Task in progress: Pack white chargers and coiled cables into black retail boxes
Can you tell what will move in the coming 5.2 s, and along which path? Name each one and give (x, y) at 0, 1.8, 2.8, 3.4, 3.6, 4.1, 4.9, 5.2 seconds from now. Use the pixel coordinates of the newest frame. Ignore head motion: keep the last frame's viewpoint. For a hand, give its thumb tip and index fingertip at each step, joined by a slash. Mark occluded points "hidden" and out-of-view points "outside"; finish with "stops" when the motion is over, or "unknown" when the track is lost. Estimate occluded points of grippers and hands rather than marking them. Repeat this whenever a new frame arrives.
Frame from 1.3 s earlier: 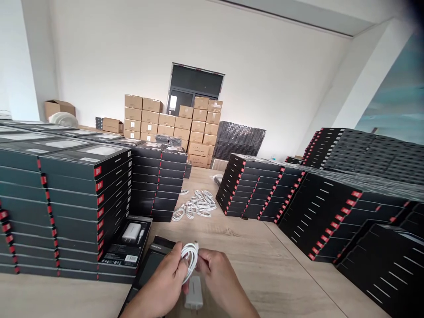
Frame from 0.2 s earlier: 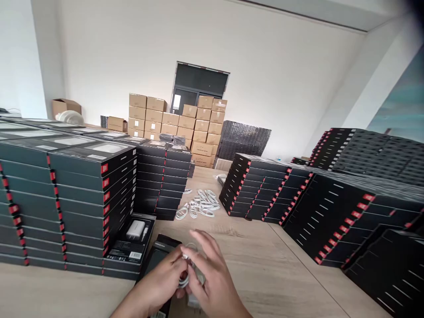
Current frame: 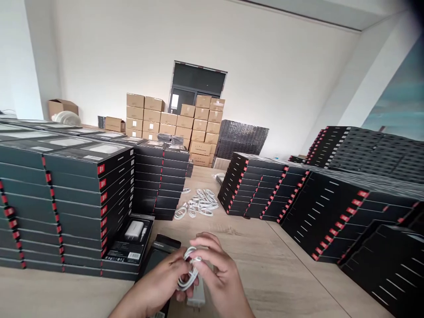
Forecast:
coiled white cable: (188, 269) (221, 252) (199, 255) (196, 258) (191, 254) (183, 252) (191, 262) (193, 261)
white charger in clear plastic tray: (197, 295) (205, 239) (193, 233) (194, 237) (187, 234) (177, 234) (186, 243) (188, 242)
left hand: (194, 263)/(198, 264) (203, 249)/(191, 237) (195, 247)/(194, 237) (195, 245)/(192, 242) (192, 242)/(190, 238) (179, 241)/(180, 218) (191, 249)/(189, 225) (189, 243)/(189, 223)
right hand: (197, 258)/(188, 257) (236, 234)/(222, 226) (214, 249)/(205, 230) (200, 244)/(201, 228) (196, 240)/(196, 226) (194, 245)/(191, 230) (205, 238)/(208, 244) (209, 237)/(210, 231)

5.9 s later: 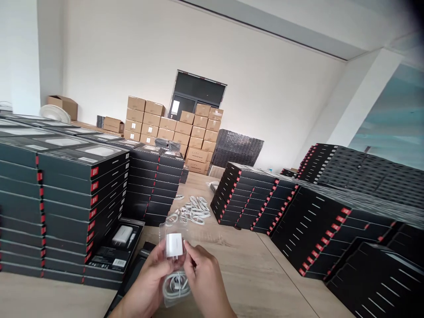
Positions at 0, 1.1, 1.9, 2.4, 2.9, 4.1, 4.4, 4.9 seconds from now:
coiled white cable: (176, 285) (167, 277) (166, 273) (167, 277) (166, 283) (168, 273) (171, 289) (176, 316)
white charger in clear plastic tray: (175, 261) (165, 254) (163, 251) (165, 254) (165, 259) (165, 253) (170, 264) (179, 289)
left hand: (179, 263)/(182, 238) (165, 261)/(168, 234) (165, 261)/(167, 230) (162, 263)/(171, 239) (161, 266)/(174, 242) (162, 268)/(173, 234) (165, 272)/(178, 247) (171, 291)/(189, 258)
right hand: (190, 255)/(179, 242) (181, 256)/(175, 236) (180, 253)/(174, 232) (183, 255)/(174, 238) (182, 259)/(176, 238) (175, 263)/(170, 249) (194, 259)/(191, 236) (200, 254)/(195, 236)

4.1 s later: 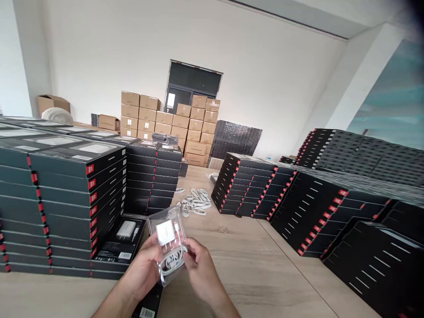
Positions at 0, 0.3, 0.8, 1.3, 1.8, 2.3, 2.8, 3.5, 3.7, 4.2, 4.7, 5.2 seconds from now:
coiled white cable: (172, 261) (176, 276) (182, 300) (189, 287) (201, 226) (193, 227) (197, 242) (211, 260) (208, 256) (214, 259) (206, 266) (204, 266)
white charger in clear plastic tray: (168, 244) (174, 253) (184, 275) (192, 264) (212, 226) (206, 225) (208, 234) (221, 247) (217, 244) (208, 241) (196, 262) (194, 262)
black retail box with window: (148, 301) (148, 301) (148, 301) (148, 301) (185, 276) (184, 266) (181, 264) (201, 280) (203, 275) (203, 266) (201, 264) (198, 264)
left hand: (166, 257)/(175, 226) (169, 261)/(181, 237) (176, 277)/(193, 246) (178, 253)/(182, 234) (185, 295)/(189, 254) (177, 282)/(178, 236) (181, 271)/(182, 225) (195, 306)/(193, 236) (194, 296)/(193, 233) (204, 290)/(180, 223) (184, 249)/(184, 231) (182, 249)/(184, 236)
right hand: (179, 252)/(173, 240) (197, 247)/(194, 226) (202, 242)/(196, 225) (207, 241)/(206, 229) (226, 234)/(233, 227) (224, 231)/(230, 220) (227, 232)/(230, 215) (248, 241)/(237, 220) (234, 239)/(229, 220) (228, 238)/(218, 226) (220, 240)/(219, 238) (211, 248)/(214, 245)

